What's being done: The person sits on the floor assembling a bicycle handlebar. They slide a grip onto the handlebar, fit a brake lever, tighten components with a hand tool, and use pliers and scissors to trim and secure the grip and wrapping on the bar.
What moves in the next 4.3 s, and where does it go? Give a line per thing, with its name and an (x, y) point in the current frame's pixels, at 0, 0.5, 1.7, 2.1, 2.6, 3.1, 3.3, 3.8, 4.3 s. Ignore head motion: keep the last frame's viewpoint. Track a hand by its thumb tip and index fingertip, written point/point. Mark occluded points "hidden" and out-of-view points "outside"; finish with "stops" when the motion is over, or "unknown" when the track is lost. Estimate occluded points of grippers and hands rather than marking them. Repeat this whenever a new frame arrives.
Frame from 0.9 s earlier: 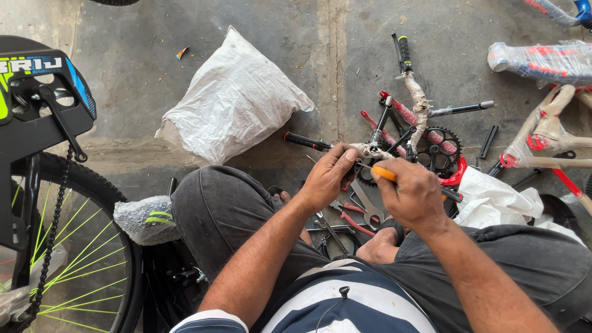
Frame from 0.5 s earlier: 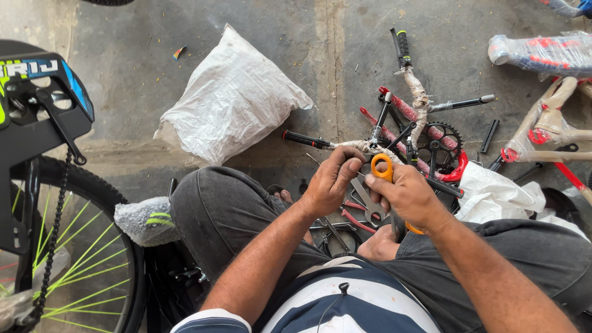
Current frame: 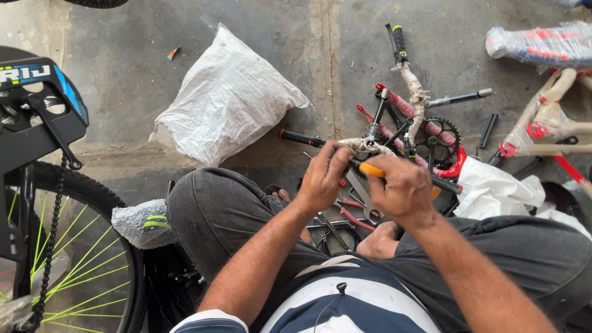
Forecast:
orange-handled scissors: (377, 172) (392, 172) (390, 172) (374, 170) (386, 177) (353, 185) (377, 171) (368, 169) (371, 175)
short black plastic sleeve: (350, 163) (343, 164) (337, 166) (342, 168) (341, 164) (337, 163) (336, 161) (338, 160) (344, 165)
left hand: (345, 150)/(350, 156) (338, 147)/(346, 162) (331, 144)/(346, 169) (335, 148)/(350, 165) (327, 144)/(350, 159) (321, 147)/(343, 155) (320, 145)/(342, 154) (320, 145)/(342, 152) (334, 150)/(347, 156)
right hand: (368, 171)/(370, 166) (370, 177)/(365, 163) (370, 178)/(373, 167) (351, 174)/(353, 171) (369, 177)/(369, 169) (346, 182)/(350, 181) (360, 170)/(361, 172) (356, 170)/(360, 170) (367, 174)/(370, 169)

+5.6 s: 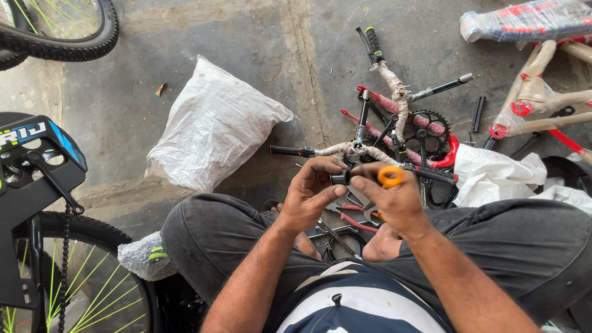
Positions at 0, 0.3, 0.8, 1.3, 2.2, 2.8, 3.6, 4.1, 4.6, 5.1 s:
orange-handled scissors: (386, 185) (377, 193) (387, 169) (393, 187) (392, 188) (414, 200) (433, 154) (450, 133) (452, 132) (439, 136)
left hand: (341, 192)/(336, 171) (336, 185)/(331, 166) (344, 194)/(341, 176) (339, 188)/(342, 173) (350, 188)/(354, 175) (332, 181)/(335, 162) (350, 185)/(346, 180) (353, 189)/(340, 173) (330, 148)/(321, 140) (214, 214)/(207, 194)
right hand: (359, 181)/(358, 174) (354, 193)/(354, 198) (358, 172)/(363, 161) (372, 185)/(376, 170) (367, 189)/(368, 180) (397, 182)/(393, 177) (421, 149)/(430, 150) (432, 133)/(437, 135) (434, 131)/(439, 130) (421, 139)/(428, 136)

